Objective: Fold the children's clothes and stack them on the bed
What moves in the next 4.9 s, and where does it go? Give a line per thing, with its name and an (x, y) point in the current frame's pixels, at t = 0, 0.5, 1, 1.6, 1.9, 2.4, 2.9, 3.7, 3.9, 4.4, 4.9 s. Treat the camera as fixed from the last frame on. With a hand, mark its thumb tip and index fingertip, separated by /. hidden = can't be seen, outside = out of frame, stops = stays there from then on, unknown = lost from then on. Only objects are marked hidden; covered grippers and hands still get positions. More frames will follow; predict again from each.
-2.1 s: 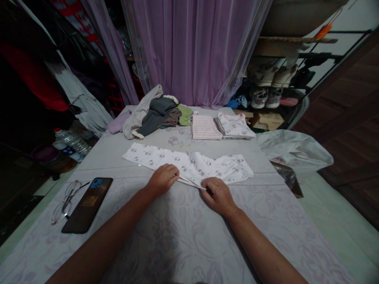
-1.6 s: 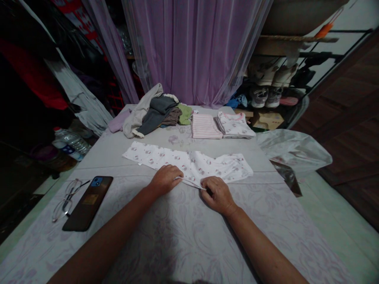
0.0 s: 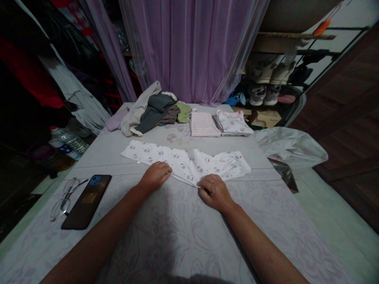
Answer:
white patterned children's pants: (188, 164) (188, 164) (189, 165) (194, 161) (196, 161) (196, 162) (197, 161) (192, 161) (190, 162) stops
left hand: (170, 173)/(171, 174) (168, 176)/(171, 176) (173, 163)/(175, 158) (169, 151)/(168, 149) (169, 148)/(168, 150) (150, 145)/(148, 145) (136, 148)/(131, 151) (178, 163)/(180, 155) (176, 165)/(175, 155) (172, 163)/(169, 153) (212, 180)/(214, 178)
right hand: (202, 187)/(197, 187) (202, 188)/(197, 188) (240, 158)/(247, 156) (249, 159)/(251, 157) (246, 159)/(253, 155) (247, 159)/(255, 156) (248, 156)/(255, 154) (187, 161)/(184, 153) (197, 163)/(196, 153) (233, 157)/(231, 152) (228, 147)/(227, 142)

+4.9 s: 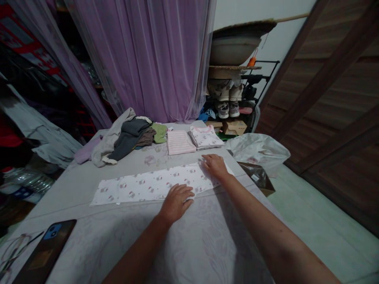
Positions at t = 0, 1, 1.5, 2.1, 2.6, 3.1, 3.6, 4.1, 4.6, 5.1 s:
left hand: (192, 200)/(194, 197) (198, 188)/(196, 173) (199, 193)/(200, 180) (195, 197)/(196, 183) (177, 185)/(171, 174) (169, 185)/(164, 176) (138, 189)/(134, 180) (100, 191)/(97, 191) (99, 191)/(97, 194) (102, 193)/(96, 194)
right hand: (203, 162)/(202, 157) (214, 179)/(213, 186) (214, 177)/(210, 174) (207, 175)/(206, 167) (203, 173)/(205, 164) (190, 180)/(189, 170) (202, 174)/(203, 166) stops

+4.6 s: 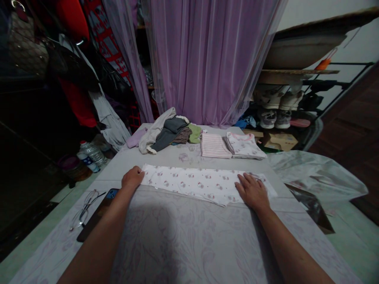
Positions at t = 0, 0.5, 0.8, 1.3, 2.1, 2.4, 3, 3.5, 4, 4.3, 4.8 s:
left hand: (142, 172)/(141, 174) (145, 174)/(140, 174) (147, 173)/(144, 173) (146, 166)/(146, 168) (176, 180)/(175, 171) (157, 174)/(156, 166) (180, 178)/(177, 169) (184, 191)/(186, 187) (195, 194)/(195, 195) (194, 194)/(195, 196) (199, 202)/(200, 189)
right hand: (238, 183)/(238, 176) (238, 183)/(239, 176) (238, 182)/(239, 176) (238, 182)/(239, 176) (239, 183)/(239, 177) (239, 183)/(238, 177) (239, 183)/(238, 176) (232, 188)/(227, 182) (216, 200)/(214, 200) stops

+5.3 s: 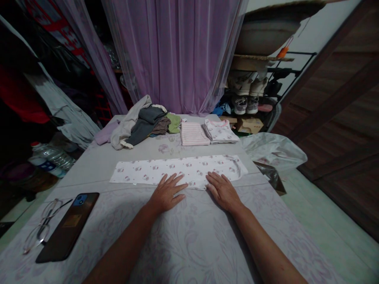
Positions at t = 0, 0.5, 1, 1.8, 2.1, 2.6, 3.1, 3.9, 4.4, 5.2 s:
white patterned children's pants: (181, 171) (182, 172) (182, 171) (182, 172) (182, 173) (183, 172) (183, 173) (184, 172) (198, 171) (201, 170)
left hand: (184, 196)/(187, 185) (183, 195)/(187, 187) (167, 170)/(167, 163) (177, 170)/(177, 161) (164, 168)/(162, 159) (126, 169)/(118, 164) (118, 174)/(114, 178) (128, 164)/(125, 158) (185, 166)/(184, 154) (180, 167)/(180, 165)
right hand: (208, 184)/(205, 176) (219, 169)/(220, 163) (180, 173)/(178, 164) (189, 168)/(189, 160) (212, 165)/(213, 157) (214, 166)/(214, 160) (205, 178)/(202, 174) (210, 175)/(207, 170) (214, 174)/(210, 169) (213, 175)/(208, 169)

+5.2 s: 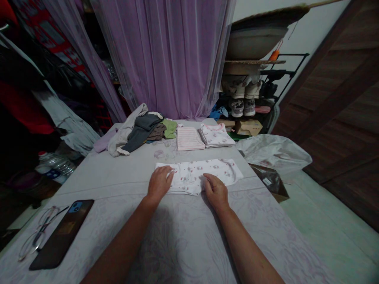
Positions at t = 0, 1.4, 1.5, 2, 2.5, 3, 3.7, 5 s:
white patterned children's pants: (194, 176) (193, 177) (194, 176) (193, 176) (193, 174) (194, 175) (216, 171) (214, 171)
left hand: (173, 173)/(174, 171) (155, 194)/(160, 186) (156, 194)/(160, 186) (154, 192)/(159, 187) (152, 187)/(153, 182) (160, 178)/(154, 181) (191, 174)/(187, 175) (200, 193)/(204, 182)
right hand: (206, 180)/(201, 175) (158, 178)/(154, 170) (157, 179)/(154, 170) (164, 178)/(166, 167) (172, 184)/(173, 173) (164, 198)/(166, 176) (231, 167)/(235, 163) (236, 174)/(237, 167)

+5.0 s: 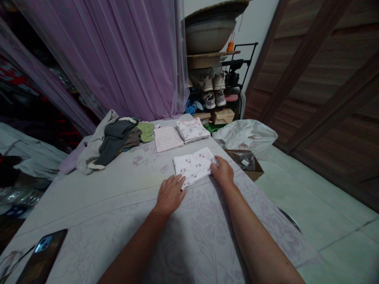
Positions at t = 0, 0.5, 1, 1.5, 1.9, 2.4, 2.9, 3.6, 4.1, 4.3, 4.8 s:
white patterned children's pants: (194, 166) (195, 166) (195, 167) (196, 169) (185, 156) (171, 144) (169, 139) (160, 119) (166, 136) (167, 137) (162, 122)
left hand: (183, 192)/(186, 180) (193, 193)/(194, 177) (187, 181)/(184, 169) (183, 173)/(177, 161) (140, 178)/(138, 172) stops
right hand: (214, 164)/(215, 158) (208, 161)/(215, 164) (206, 157)/(208, 161) unknown

